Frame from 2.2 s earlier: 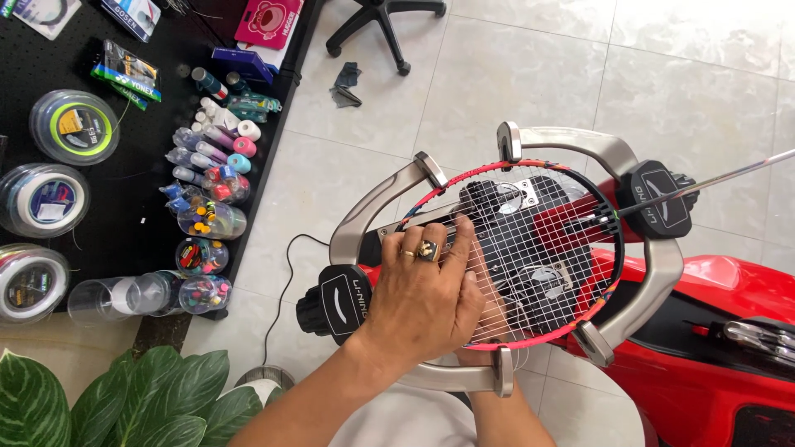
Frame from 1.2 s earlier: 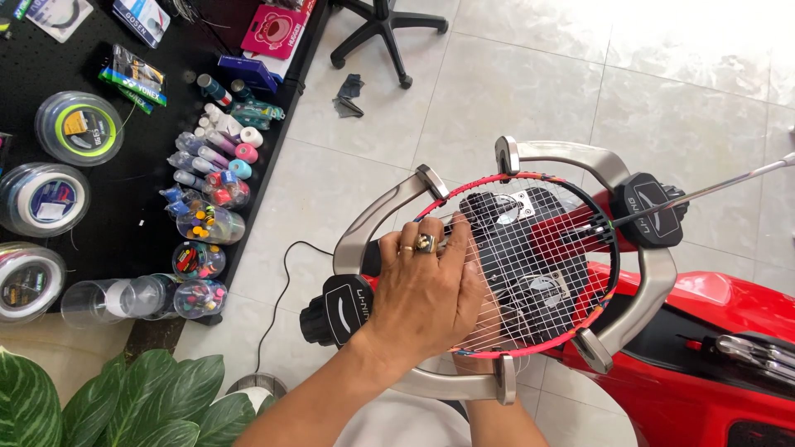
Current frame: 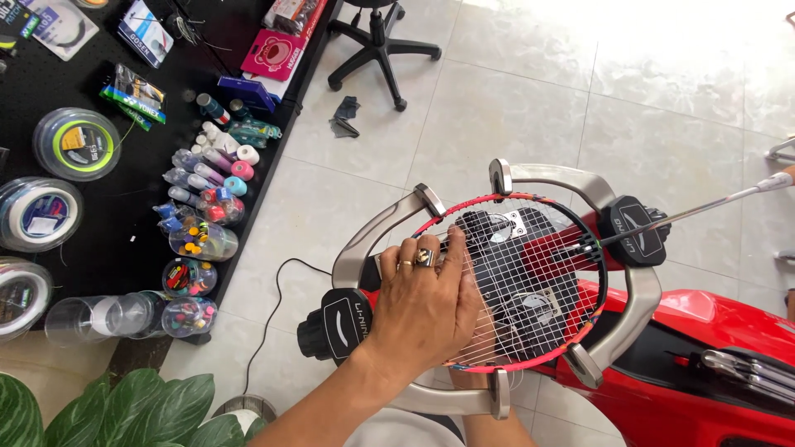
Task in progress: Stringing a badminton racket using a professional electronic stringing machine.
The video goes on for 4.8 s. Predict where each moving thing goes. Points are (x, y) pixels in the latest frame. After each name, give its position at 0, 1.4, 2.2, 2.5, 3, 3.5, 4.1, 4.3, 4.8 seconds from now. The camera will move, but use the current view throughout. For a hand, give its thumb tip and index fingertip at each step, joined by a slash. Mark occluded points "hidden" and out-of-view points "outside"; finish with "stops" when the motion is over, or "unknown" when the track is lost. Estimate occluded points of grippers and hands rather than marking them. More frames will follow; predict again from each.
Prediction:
red and black badminton racket: (509, 281) (504, 281) (504, 278) (501, 281) (515, 292) (541, 272) (519, 272) stops
silver racket mounting turntable: (487, 284) (484, 285) (479, 287) (487, 296) (499, 311) (493, 320) (497, 305) stops
white racket string: (470, 267) (467, 257) (456, 249) (442, 224) (435, 226) (447, 230) (440, 256) (441, 258) (437, 264)
left hand: (469, 282)/(454, 232) (473, 278)/(456, 233) (467, 269)/(446, 224) (439, 210)/(426, 195) (441, 211)/(430, 217) (446, 219)/(437, 219) (423, 232)/(441, 240) (421, 235)/(438, 239) (416, 237)/(432, 242)
right hand: (467, 278)/(451, 250) (468, 271)/(451, 237) (454, 265)/(435, 225) (458, 322)/(445, 256) (670, 422)/(678, 405) (446, 238)/(449, 227) (458, 269)/(460, 259) (456, 272)/(458, 265) (442, 277)/(452, 276)

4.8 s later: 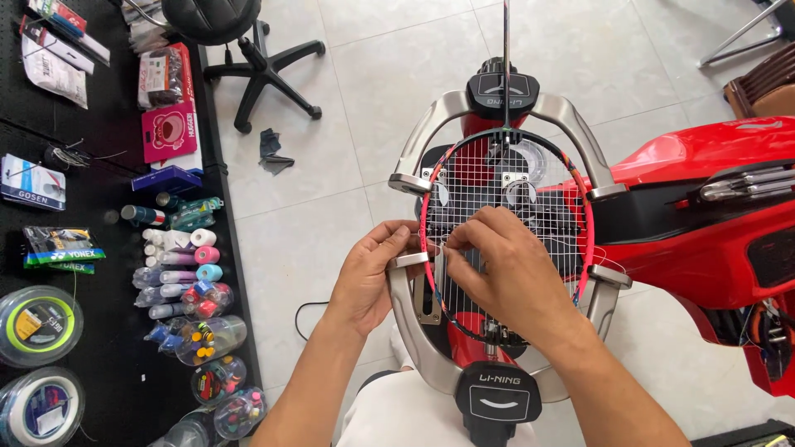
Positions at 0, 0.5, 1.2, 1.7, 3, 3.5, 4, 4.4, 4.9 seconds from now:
red and black badminton racket: (506, 211) (504, 211) (504, 211) (505, 210) (537, 268) (545, 279) (540, 272) (540, 272) (596, 239)
silver racket mounting turntable: (501, 248) (500, 248) (500, 248) (501, 247) (538, 292) (551, 309) (540, 302) (540, 302) (611, 274)
white racket string: (435, 245) (433, 245) (433, 245) (428, 246) hidden hidden (602, 245) (627, 245) (666, 221)
right hand: (446, 255)/(455, 249) (446, 257)/(452, 249) (446, 256)/(454, 250) (439, 253)/(450, 246) (500, 318)/(524, 321) (500, 325)/(521, 329) (619, 251)/(600, 247) (668, 257)/(662, 260) (780, 224)/(773, 232)

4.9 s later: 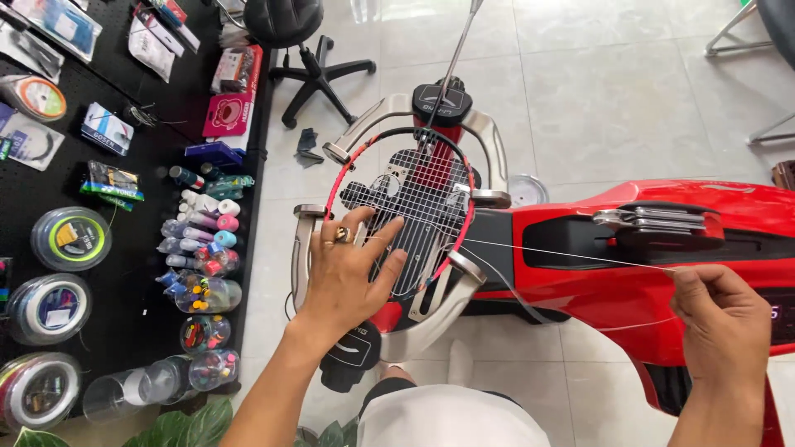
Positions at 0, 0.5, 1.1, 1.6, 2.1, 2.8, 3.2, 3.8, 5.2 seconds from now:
red and black badminton racket: (402, 206) (425, 214) (402, 218) (390, 214) (395, 214) (396, 224) stops
silver racket mounting turntable: (397, 230) (425, 236) (405, 242) (393, 237) stops
white racket string: (596, 260) (566, 237) (548, 230) (540, 226) (582, 258) (555, 234) (551, 239) (565, 235) (565, 235)
left hand: (397, 256)/(398, 224) (430, 275)/(423, 231) (435, 271)/(412, 232) (432, 269)/(406, 230) (432, 268)/(412, 226) (365, 303)/(337, 270) (328, 348)/(323, 352) (397, 308)/(404, 306) (443, 230)/(437, 211)
right hand: (677, 271)/(672, 278) (715, 242)/(724, 249) (701, 225)/(714, 240) (707, 228)/(718, 243) (722, 265)/(736, 266) (533, 276)/(582, 291) (530, 280)/(578, 291) (515, 310)/(518, 321) (440, 236)/(469, 188)

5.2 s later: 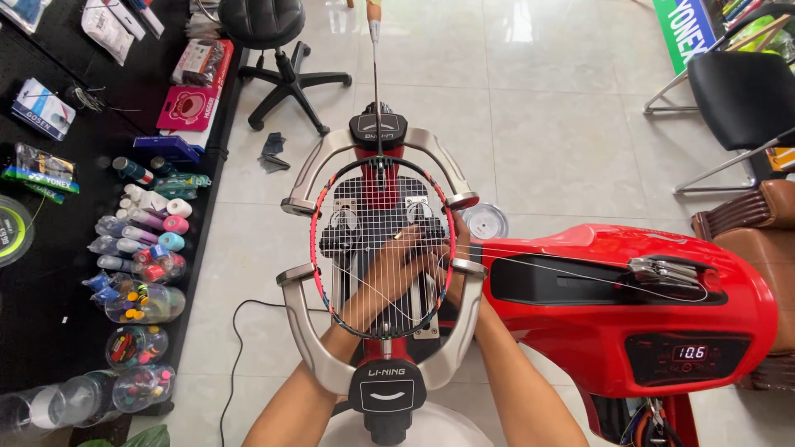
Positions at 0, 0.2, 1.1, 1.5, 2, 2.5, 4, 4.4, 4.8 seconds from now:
red and black badminton racket: (383, 243) (383, 243) (383, 243) (383, 243) (383, 243) (383, 243) (383, 243) (371, 247) (360, 246)
silver racket mounting turntable: (383, 261) (383, 261) (383, 261) (383, 261) (383, 261) (383, 261) (383, 261) (372, 264) (362, 260)
left hand: (430, 255)/(423, 233) (428, 256)/(422, 236) (424, 269)/(420, 252) (427, 270)/(425, 253) (431, 270)/(436, 257) (431, 270)/(435, 255) (409, 267)/(402, 232) (391, 251)/(389, 229) (406, 249)/(407, 231)
right hand: (424, 259)/(457, 212) (426, 258)/(447, 220) (425, 262)/(450, 222) (425, 269)/(445, 229) (426, 271)/(444, 229) (427, 268)/(443, 233) (434, 276)/(448, 239) (543, 344)/(539, 319) (724, 334)/(730, 319)

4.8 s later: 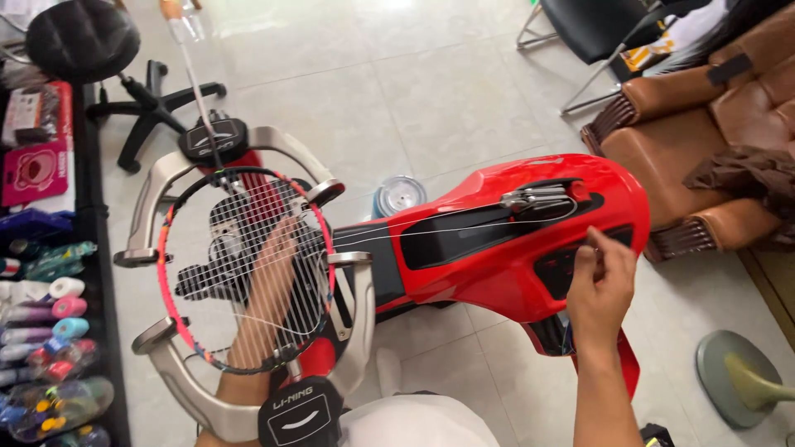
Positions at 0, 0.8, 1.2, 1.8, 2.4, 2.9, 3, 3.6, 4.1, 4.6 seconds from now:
red and black badminton racket: (246, 267) (259, 258) (245, 274) (199, 296) (214, 284) (218, 275) (219, 272) (220, 274) (225, 272) (213, 276)
silver racket mounting turntable: (255, 281) (268, 276) (256, 290) (211, 310) (224, 301) (224, 291) (225, 289) (227, 290) (231, 290) (223, 294)
white racket string: (435, 223) (491, 232) (439, 226) (202, 322) (143, 368) (181, 346) (188, 342) (222, 323) (139, 402) (174, 444)
left hand: (304, 253)/(302, 235) (209, 363)/(237, 343) (205, 412)/(229, 393) (146, 346)/(155, 315) (108, 391)/(116, 380) unknown
right hand: (583, 246)/(587, 231) (567, 205)/(586, 185) (526, 155)/(527, 136) (238, 373)/(260, 325) (258, 356)/(280, 316) (260, 344)/(286, 322) (261, 339)/(292, 323) (264, 338)/(272, 311) (263, 341)/(278, 314) (226, 350)/(225, 305)

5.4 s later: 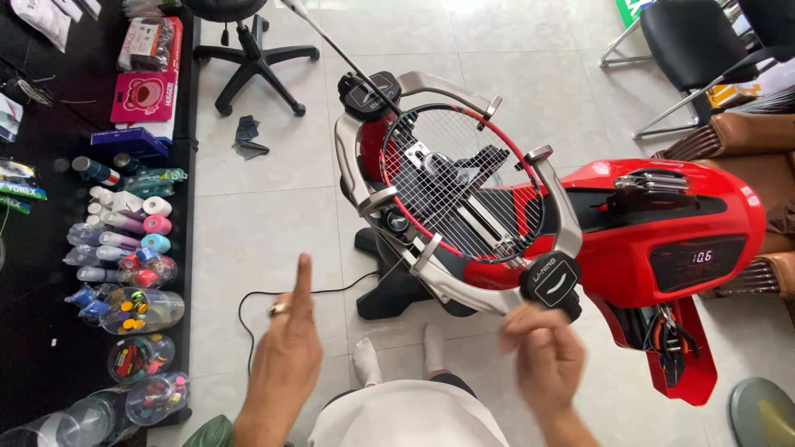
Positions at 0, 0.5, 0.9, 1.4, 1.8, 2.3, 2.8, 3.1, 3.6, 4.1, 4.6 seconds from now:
red and black badminton racket: (462, 184) (465, 177) (463, 174) (458, 169) (459, 167) (461, 169) (463, 168) (462, 169) (461, 171) (468, 172) (469, 181)
silver racket mounting turntable: (457, 194) (457, 188) (453, 184) (448, 178) (450, 175) (453, 177) (455, 178) (454, 179) (453, 180) (461, 182) (469, 192)
white racket string: (404, 267) (429, 249) (446, 249) (455, 249) (456, 245) (455, 244) (456, 246) (454, 246) (456, 245) (453, 244) (434, 250)
left hand: (309, 313)/(294, 258) (406, 264)/(416, 235) (415, 274)/(426, 244) (445, 254)/(434, 257) (446, 252)/(438, 250) (445, 250)/(436, 249) (445, 251)/(436, 251) (443, 250)/(436, 251) (443, 246)/(436, 244) (449, 245)/(441, 241) (448, 252)/(445, 245)
right hand: (540, 333)/(515, 331) (496, 243)/(475, 249) (503, 235)/(466, 228) (501, 230)/(462, 227) (502, 227)/(463, 226) (504, 230)/(465, 227) (501, 229)/(464, 226) (503, 226)/(462, 226) (507, 229)/(460, 231) (511, 229)/(476, 230) (506, 235)/(444, 239)

